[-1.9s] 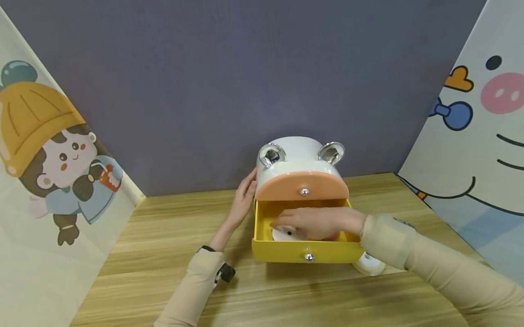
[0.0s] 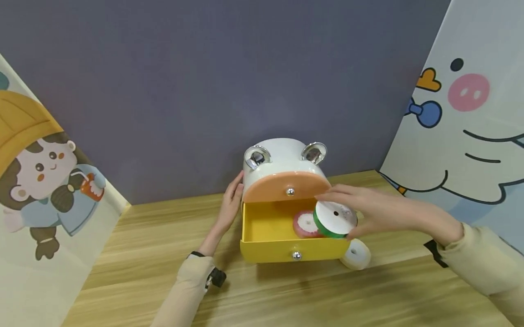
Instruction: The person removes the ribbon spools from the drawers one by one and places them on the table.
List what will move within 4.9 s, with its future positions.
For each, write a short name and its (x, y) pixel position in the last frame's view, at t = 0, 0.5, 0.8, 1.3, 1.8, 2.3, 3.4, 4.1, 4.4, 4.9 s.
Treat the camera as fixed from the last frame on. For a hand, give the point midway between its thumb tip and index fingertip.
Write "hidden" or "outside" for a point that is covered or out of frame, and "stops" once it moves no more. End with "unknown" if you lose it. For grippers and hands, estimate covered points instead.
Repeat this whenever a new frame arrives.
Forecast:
green ribbon spool with white sides: (335, 217) (371, 222) (379, 231) (390, 244) (389, 252) (388, 254) stops
right hand: (334, 221) (370, 226) (379, 233) (390, 247) (390, 257) (391, 259) (366, 209) (314, 223) (308, 226) (302, 227)

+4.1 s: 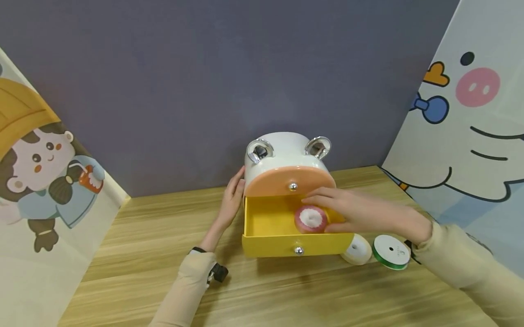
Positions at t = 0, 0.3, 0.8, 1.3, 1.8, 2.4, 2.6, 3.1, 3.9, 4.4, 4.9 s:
pink ribbon spool: (311, 219) (311, 219) (309, 221) (307, 222) (305, 223) (313, 220) (316, 217) (337, 209) (385, 221) (396, 245) (383, 268)
right hand: (317, 220) (311, 223) (304, 223) (305, 224) (304, 225) (310, 223) (312, 221) (331, 214) (377, 226) (386, 251) (373, 275)

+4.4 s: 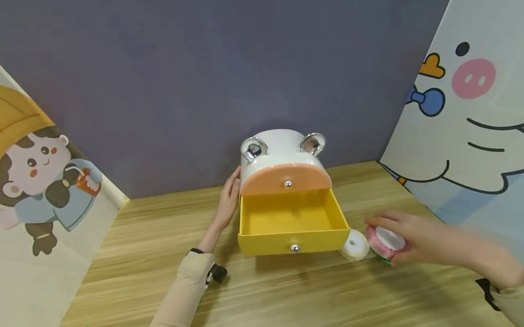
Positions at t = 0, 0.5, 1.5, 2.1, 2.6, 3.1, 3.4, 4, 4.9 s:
pink ribbon spool: (388, 241) (374, 265) (361, 287) stops
right hand: (381, 246) (369, 270) (356, 293) (355, 291) (330, 301) (296, 272) (292, 258) (290, 254) (288, 240)

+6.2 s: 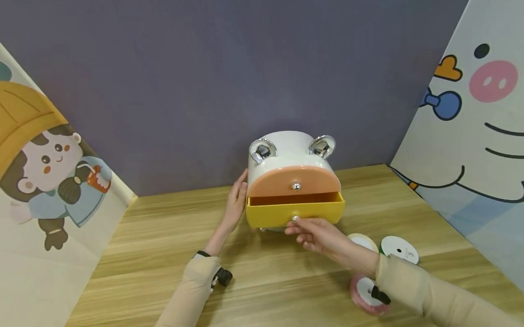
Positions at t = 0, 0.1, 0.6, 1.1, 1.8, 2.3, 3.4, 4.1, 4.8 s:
gray-green drawer with silver knob: (285, 229) (285, 229) (285, 229) (285, 229) (285, 229) (291, 223) (293, 230) (296, 243) (297, 246)
right hand: (293, 224) (292, 223) (291, 217) (291, 213) (298, 228) (291, 232) (292, 246) (294, 263) (294, 282)

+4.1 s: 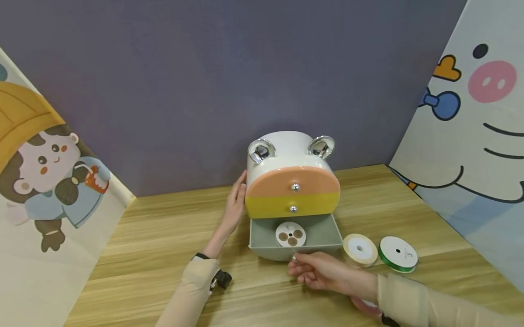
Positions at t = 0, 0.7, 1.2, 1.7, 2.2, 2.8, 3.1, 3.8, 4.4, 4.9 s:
white ribbon spool with round gold cutouts: (291, 235) (291, 235) (291, 235) (291, 235) (289, 239) (290, 238) (291, 238) (297, 236) (307, 236) (331, 238)
right hand: (293, 264) (293, 283) (288, 257) (289, 238) (294, 239) (294, 240) (295, 240) (299, 238) (310, 234) (333, 236)

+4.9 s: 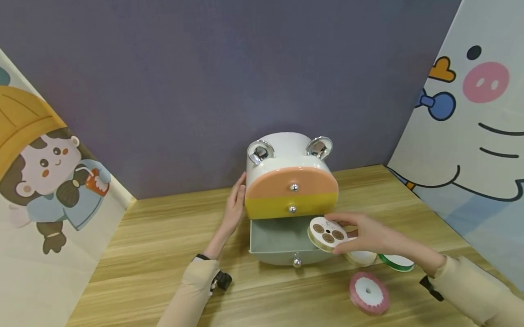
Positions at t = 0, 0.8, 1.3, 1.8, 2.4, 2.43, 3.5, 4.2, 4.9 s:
white ribbon spool with round gold cutouts: (328, 234) (379, 258) (409, 277) (414, 295) (417, 298) (417, 298) (415, 301) (408, 293) (408, 293)
right hand: (332, 235) (386, 260) (415, 281) (420, 300) (423, 300) (423, 300) (418, 306) (389, 280) (313, 284)

